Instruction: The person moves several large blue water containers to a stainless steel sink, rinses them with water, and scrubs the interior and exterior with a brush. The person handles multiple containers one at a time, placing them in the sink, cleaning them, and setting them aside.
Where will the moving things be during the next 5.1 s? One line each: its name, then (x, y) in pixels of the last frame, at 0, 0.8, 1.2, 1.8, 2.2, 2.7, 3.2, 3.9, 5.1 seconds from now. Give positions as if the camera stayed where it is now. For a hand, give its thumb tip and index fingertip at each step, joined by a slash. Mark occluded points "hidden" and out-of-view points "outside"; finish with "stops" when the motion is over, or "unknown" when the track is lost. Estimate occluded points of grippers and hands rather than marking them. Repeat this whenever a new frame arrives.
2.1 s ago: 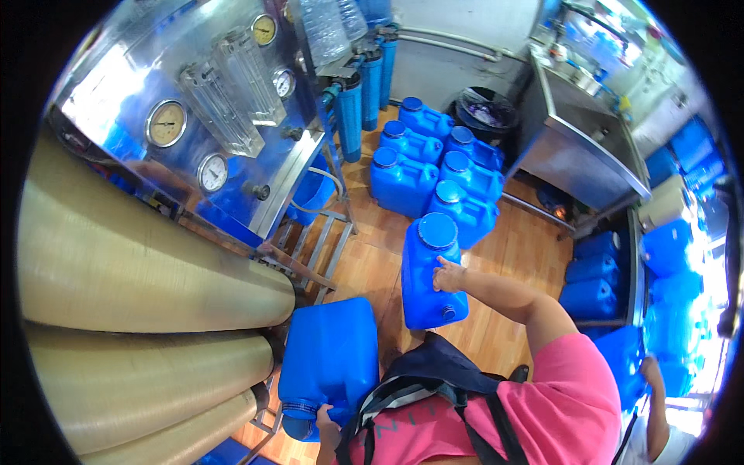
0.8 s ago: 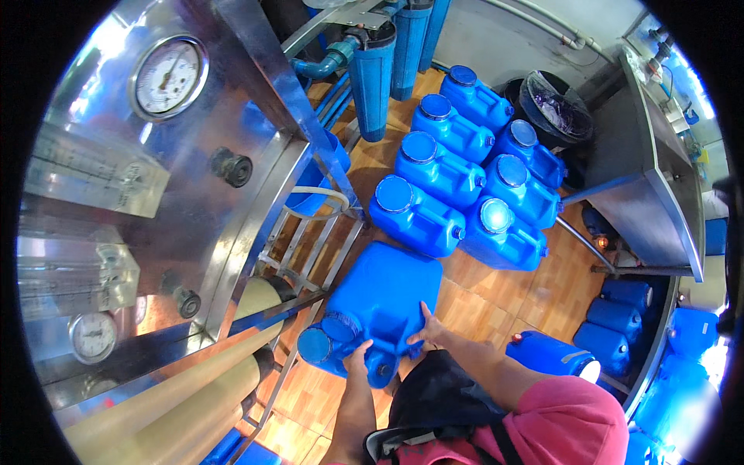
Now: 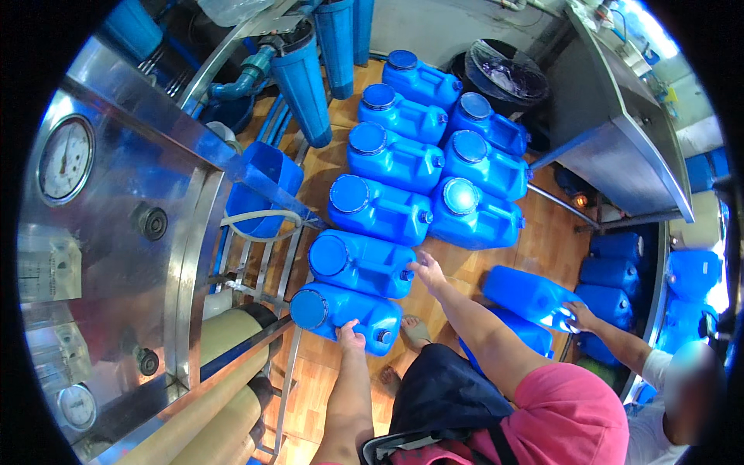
blue water container: (515, 337) (515, 337) (515, 337) (515, 337) (515, 337) (515, 337) (492, 342) (555, 250) (524, 110)
blue water container: (532, 298) (532, 298) (532, 298) (532, 298) (532, 298) (532, 298) (546, 318) (624, 351) hidden
large blue screw cap: hidden (563, 302) (563, 302) (563, 302) (563, 302) (563, 302) (596, 335) (667, 329) hidden
left hand: (354, 320)/(346, 316) (337, 407)/(329, 395) (350, 409)/(342, 398) (509, 368)/(504, 364) (505, 332)/(500, 334) (510, 341)/(504, 344) (493, 348)/(483, 337) (551, 245)/(528, 226) (535, 77)/(520, 58)
right hand: (407, 267)/(419, 253) (469, 399)/(473, 390) (488, 419)/(490, 412) (562, 370)/(557, 369) (555, 335)/(547, 334) (527, 289)/(527, 286) (569, 330)/(572, 322) (635, 361)/(644, 348) unknown

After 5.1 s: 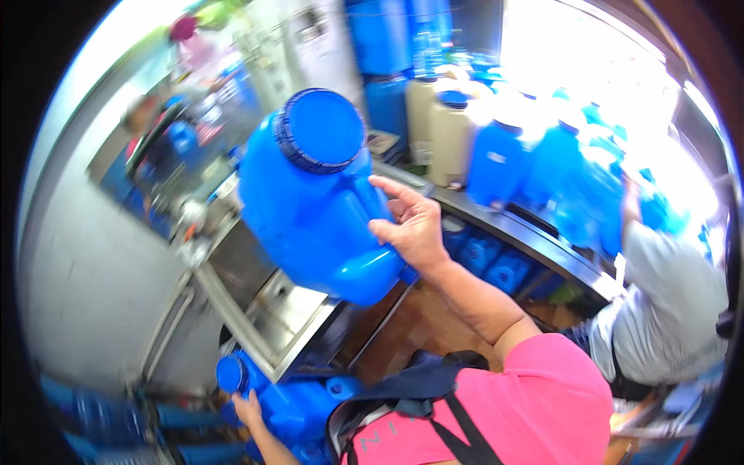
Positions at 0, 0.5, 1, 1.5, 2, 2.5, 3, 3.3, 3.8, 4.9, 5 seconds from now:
blue water container: (279, 405) (263, 386) hidden hidden hidden (234, 371) stops
blue water container: (320, 203) (286, 253) (295, 261) (293, 263) (287, 265) (280, 264) (281, 266) (286, 250) stops
large blue screw cap: (322, 130) (252, 223) (262, 232) (260, 235) (258, 228) (250, 228) (256, 231) (281, 208) (261, 220) (275, 211) (276, 211)
left hand: (251, 392)/(236, 394) (234, 384)/(221, 385) (320, 293)/(301, 264) (329, 289)/(321, 279) (297, 304)/(290, 295) (298, 306)/(293, 294) (300, 307)/(296, 294) (284, 281)/(274, 277) (298, 290)/(290, 284) (275, 285)/(265, 296) (271, 286)/(261, 298)
right hand: (373, 228)/(373, 182) (286, 257)/(275, 247) (331, 198)/(341, 166) (481, 91)/(518, 84) (322, 238)/(317, 228) (296, 246)/(291, 227) (263, 254)/(259, 228) (280, 225)/(283, 203) (266, 238)/(262, 216) (280, 235)/(266, 224) (280, 236)/(268, 224)

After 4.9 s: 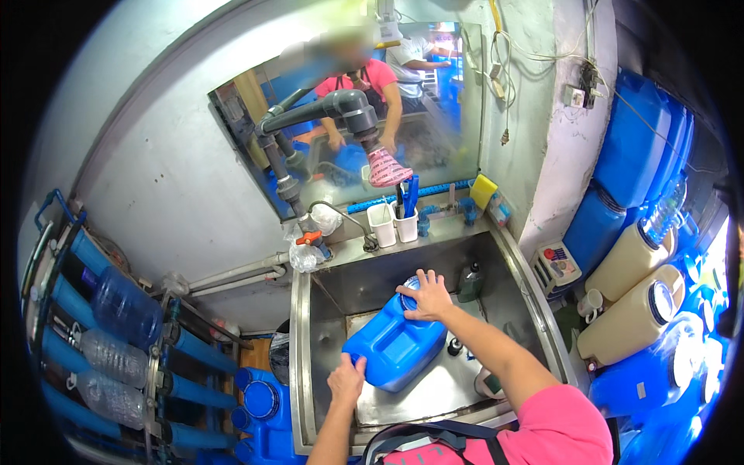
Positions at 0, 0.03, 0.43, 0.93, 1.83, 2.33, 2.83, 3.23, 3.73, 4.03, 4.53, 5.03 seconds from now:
large blue screw cap: (417, 294) (418, 296) (418, 288) (419, 301) (421, 298) (420, 296) (418, 293) (467, 288) (441, 257) (451, 229) stops
small blue spout cap: hidden hidden (354, 357) hidden hidden hidden hidden (346, 352) (350, 361) (352, 366) (352, 366) (369, 368)
left hand: (365, 358)/(348, 358) (360, 355)/(343, 355) (359, 367)/(349, 352) (382, 331)/(369, 321) (377, 322)/(362, 319) (378, 322)/(363, 319) (376, 322)/(363, 314) (378, 315)/(367, 315) (414, 280)/(403, 256) (332, 264)/(325, 249) (317, 231)/(312, 224) (407, 313)/(399, 328)
right hand: (405, 310)/(399, 286) (405, 311)/(401, 287) (402, 296)/(404, 276) (403, 313)/(403, 287) (374, 297)/(385, 298) (387, 301)/(402, 288) (406, 305)/(408, 266) (485, 275)/(482, 281) (461, 256)/(455, 259) (459, 228)/(462, 230) (411, 240)/(414, 249) (392, 259)/(385, 272)

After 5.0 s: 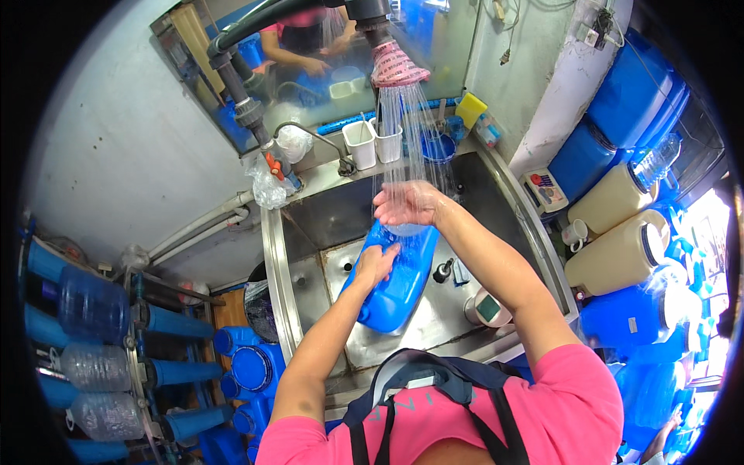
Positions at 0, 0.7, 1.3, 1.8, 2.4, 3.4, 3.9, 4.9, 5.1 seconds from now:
blue water container: (393, 273) (377, 251) (370, 260) (370, 261) (379, 261) (400, 271) (407, 269) (398, 291) (396, 294)
translucent round inner lid: (406, 226) (342, 217) (329, 227) (330, 227) (345, 219) (405, 214) (412, 215) (424, 247) (428, 248)
small blue spout cap: (365, 314) (398, 282) (430, 249) (430, 263) (433, 280) hidden hidden hidden hidden
left hand: (397, 247)/(389, 264) (378, 234)/(383, 242) (374, 230)/(373, 242) (376, 230)/(372, 241) (382, 235)/(380, 246) (245, 281)/(245, 273) (225, 283)/(225, 287) (305, 256)/(300, 241) (405, 298)/(386, 282)
right hand: (381, 186)/(374, 202) (405, 285)/(418, 262) (424, 257)/(430, 244) (430, 271)/(425, 253) (432, 287)/(428, 279) (399, 206)/(395, 211) (409, 238)/(407, 230) (413, 262)/(411, 258) (408, 245)/(409, 244)

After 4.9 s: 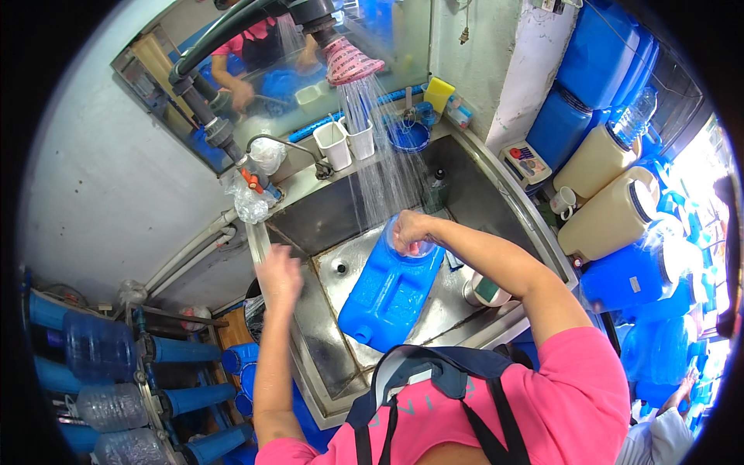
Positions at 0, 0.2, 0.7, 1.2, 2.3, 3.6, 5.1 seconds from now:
blue water container: (392, 285) (389, 288) (363, 269) (365, 246) (386, 275) (391, 267) (373, 265)
translucent round inner lid: (410, 237) (414, 238) (377, 222) (438, 157) (407, 137) stops
green and yellow sponge: (487, 288) (487, 288) (487, 288) (487, 288) (487, 288) (487, 288) (436, 186)
left hand: (294, 265)/(288, 250) (399, 291)/(378, 278) (370, 258)/(363, 266) (365, 221)/(370, 224) (338, 214)/(336, 222) (389, 291)/(370, 272) (371, 294)/(349, 289)
right hand: (402, 254)/(400, 250) (394, 238)/(395, 237) (408, 226)/(396, 214) (453, 160)/(456, 156) (393, 239)/(393, 217) (486, 275)/(485, 271) (440, 170)/(446, 182)

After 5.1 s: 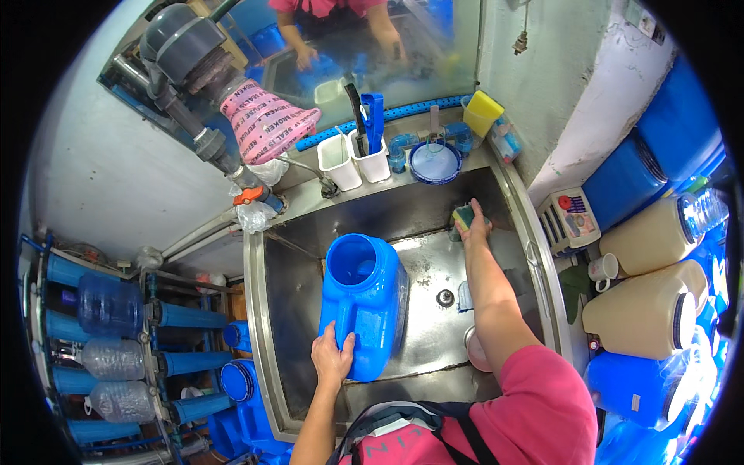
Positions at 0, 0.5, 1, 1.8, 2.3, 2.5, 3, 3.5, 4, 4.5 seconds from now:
blue water container: (362, 305) (361, 306) (375, 307) (374, 308) (376, 305) (374, 306) (372, 307) (373, 307) (366, 318) (364, 330)
green and yellow sponge: (464, 217) (466, 220) (464, 242) (349, 310) (364, 339) (373, 324) (342, 303) (343, 300) (402, 305) (361, 291)
left hand: (351, 336)/(332, 324) (352, 339)/(333, 326) (357, 333)/(345, 313) (314, 321)/(330, 312) (327, 311)/(331, 306) (358, 323)/(333, 304) (359, 330)/(329, 290) (359, 328)/(328, 290) (359, 318)/(363, 290) (345, 324)/(346, 314)
right hand: (474, 200)/(480, 212) (473, 204)/(474, 208) (484, 228)/(468, 228) (370, 328)/(340, 318) (395, 350)/(368, 347) (388, 355)/(364, 329) (390, 362)/(363, 329) (385, 342)/(354, 315) (414, 305)/(404, 304) (380, 284)/(334, 263)

